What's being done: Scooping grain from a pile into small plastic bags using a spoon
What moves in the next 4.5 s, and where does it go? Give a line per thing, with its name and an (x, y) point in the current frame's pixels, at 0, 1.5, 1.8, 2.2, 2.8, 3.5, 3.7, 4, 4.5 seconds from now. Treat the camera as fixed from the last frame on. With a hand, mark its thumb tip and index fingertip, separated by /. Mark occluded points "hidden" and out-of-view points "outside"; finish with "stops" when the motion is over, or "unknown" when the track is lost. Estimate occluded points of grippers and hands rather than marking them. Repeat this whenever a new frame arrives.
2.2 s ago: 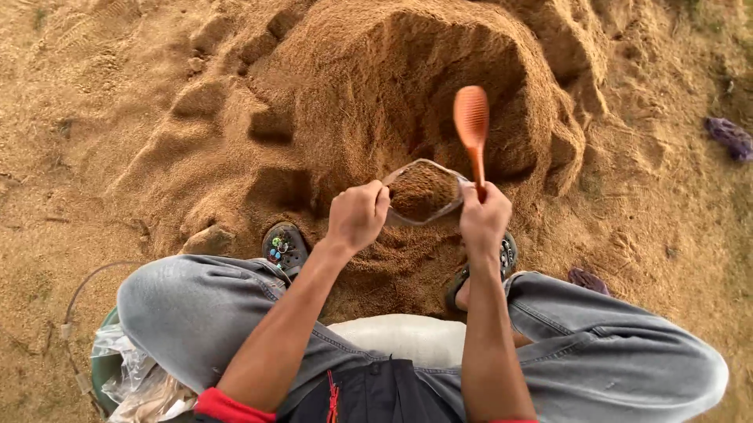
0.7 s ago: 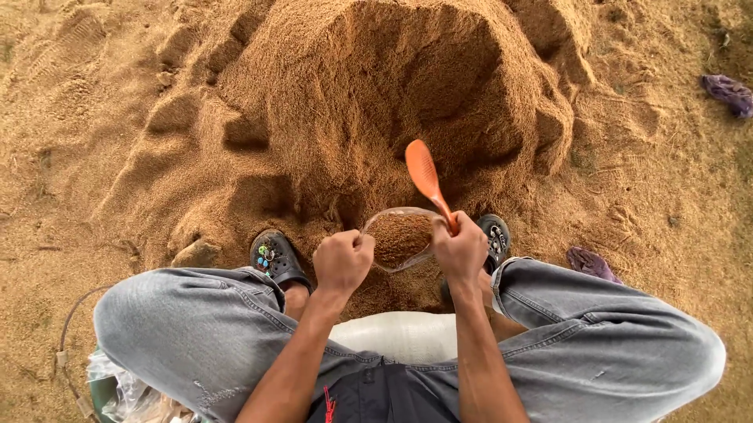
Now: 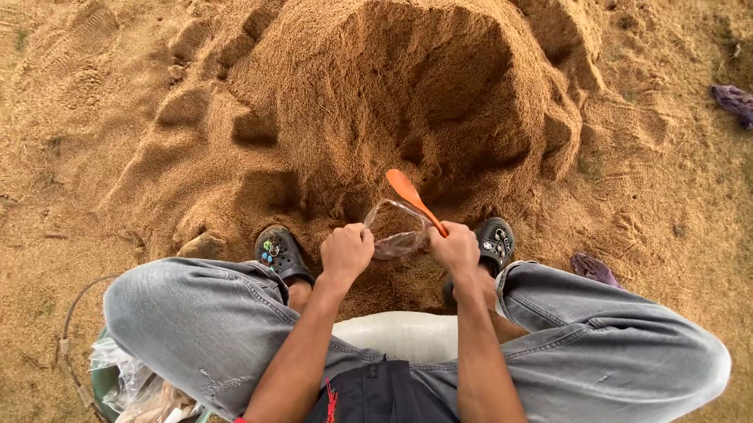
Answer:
orange plastic spoon: (415, 201) (435, 181) (439, 238) (403, 237) (394, 195) (397, 247) (389, 247) (411, 203) (387, 196)
clear plastic bag of grain: (395, 230) (353, 211) (348, 212) (360, 212) stops
left hand: (368, 237)/(365, 249) (310, 200)/(317, 213) (305, 191)/(313, 206) (317, 191)/(326, 214) (327, 184)/(329, 207) stops
right hand: (427, 231)/(431, 242) (443, 203)/(426, 211) (445, 256)/(439, 255) (414, 243)/(412, 252) (414, 198)/(418, 207) (407, 263)/(402, 259) (399, 254)/(400, 259) (423, 213)/(430, 225) (406, 201)/(410, 202)

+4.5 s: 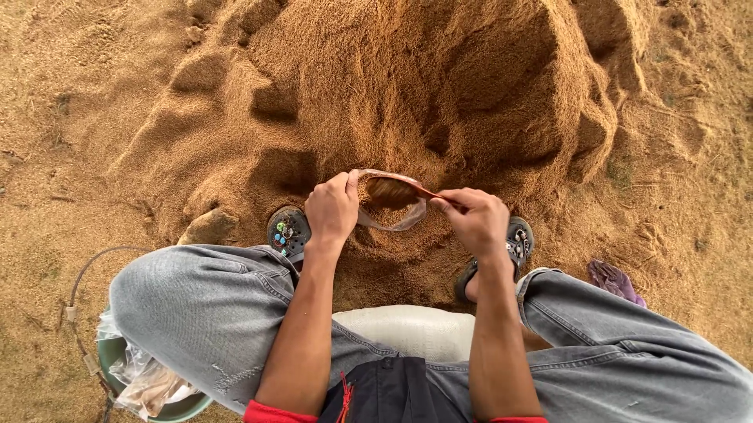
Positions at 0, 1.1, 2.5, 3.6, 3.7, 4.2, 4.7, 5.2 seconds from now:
orange plastic spoon: (418, 190) (457, 187) (442, 150) (406, 244) (420, 229) (438, 189) (451, 199) (419, 225)
left hand: (355, 171)/(353, 195) (328, 177)/(337, 192) (347, 190)/(364, 176) (349, 195)/(371, 192) (348, 191)/(367, 190) (347, 177)/(358, 180) (348, 174)/(349, 175) (364, 176)/(346, 182)
right hand: (438, 198)/(441, 199) (458, 211)/(452, 210) (458, 184)/(455, 168) (416, 254)/(416, 254) (426, 238)/(429, 241) (454, 195)/(457, 197) (455, 229)/(452, 220) (431, 230)/(430, 237)

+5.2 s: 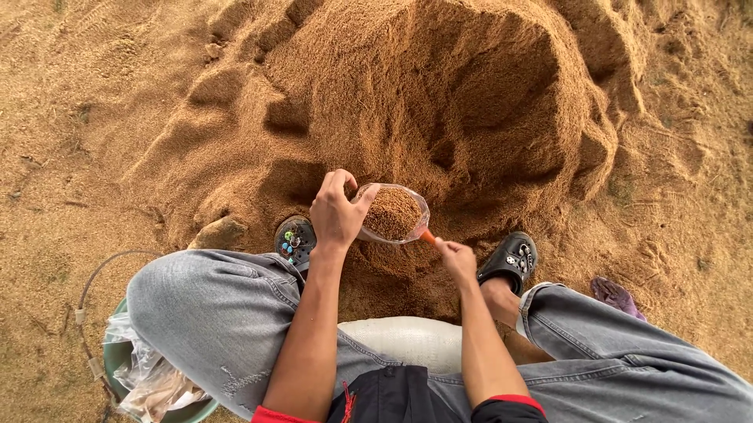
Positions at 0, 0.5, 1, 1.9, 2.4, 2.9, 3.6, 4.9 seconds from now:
orange plastic spoon: (425, 235) (426, 192) (462, 211) (428, 190) (450, 221) (438, 191) (432, 206) (411, 206)
left hand: (375, 184)/(357, 189) (367, 187)/(355, 194) (363, 188)/(356, 195) (366, 191)/(353, 204) (366, 191)/(355, 201) (363, 193)/(353, 199) (362, 199)/(360, 211) (354, 189)/(357, 204)
right hand: (436, 240)/(435, 247) (463, 203)/(460, 201) (456, 244)/(458, 231) (462, 198)/(460, 202) (457, 243)/(453, 239) (459, 205)/(459, 223) (466, 216)/(461, 229) (428, 213)/(434, 229)

